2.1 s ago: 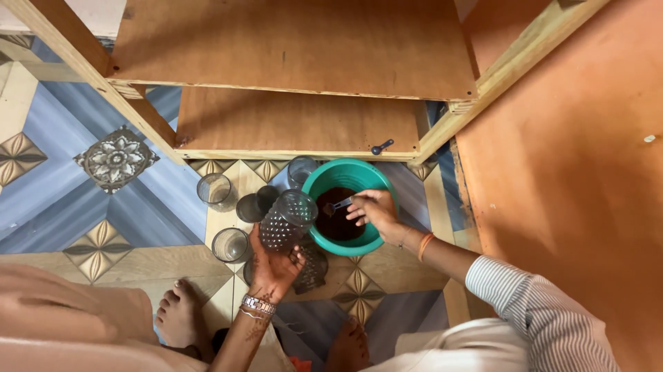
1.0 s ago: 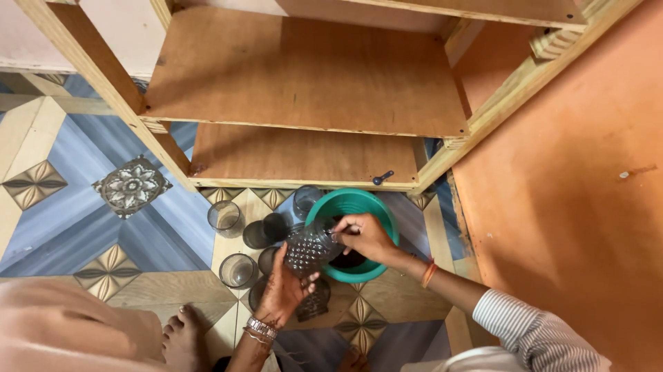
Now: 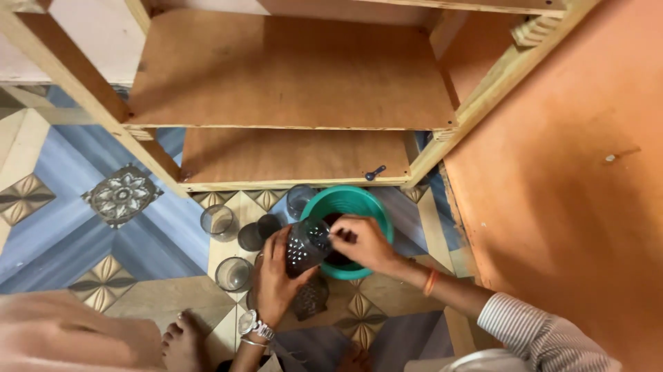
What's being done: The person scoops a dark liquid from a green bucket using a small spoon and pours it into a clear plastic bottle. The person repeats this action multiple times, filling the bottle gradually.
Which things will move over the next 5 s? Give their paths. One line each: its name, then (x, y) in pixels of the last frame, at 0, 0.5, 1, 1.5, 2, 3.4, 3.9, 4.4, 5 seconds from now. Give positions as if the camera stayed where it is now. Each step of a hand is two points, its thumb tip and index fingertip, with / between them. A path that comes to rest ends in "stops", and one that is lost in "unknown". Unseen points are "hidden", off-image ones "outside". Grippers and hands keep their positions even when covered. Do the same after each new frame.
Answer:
clear textured plastic bottle: (308, 246) (307, 256) (302, 253) (303, 256) (308, 260) stops
small plastic spoon: (328, 236) (338, 243) (350, 242) (353, 223) (345, 235) hidden hidden hidden hidden
left hand: (314, 265)/(288, 225) (315, 276)/(288, 238) (312, 271)/(285, 236) (316, 275)/(287, 238) (319, 280)/(293, 241) stops
right hand: (333, 239)/(334, 235) (364, 248)/(354, 243) (360, 247)/(362, 244) (356, 227)/(362, 225) (348, 236)/(348, 233) (361, 244)/(358, 247) (360, 231)/(359, 234) (357, 249)/(360, 249) (351, 248)/(349, 242)

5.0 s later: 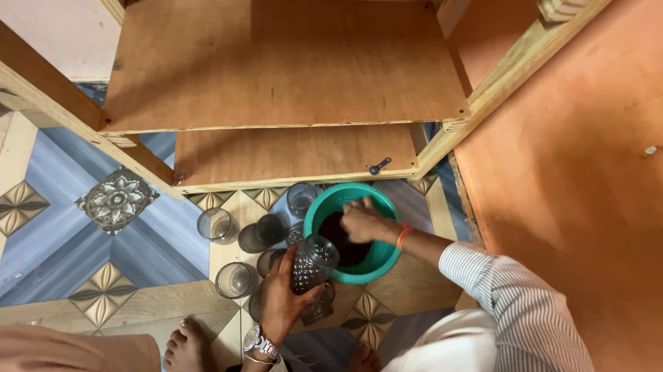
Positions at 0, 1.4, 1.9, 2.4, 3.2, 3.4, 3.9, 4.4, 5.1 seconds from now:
right hand: (355, 240)/(353, 234) (336, 219)/(339, 214) (344, 232)/(339, 226) (349, 233)/(351, 243) (351, 212)/(358, 219) (351, 230)/(357, 237) (351, 225)/(357, 231) (361, 237)/(360, 237) (370, 233)/(368, 230)

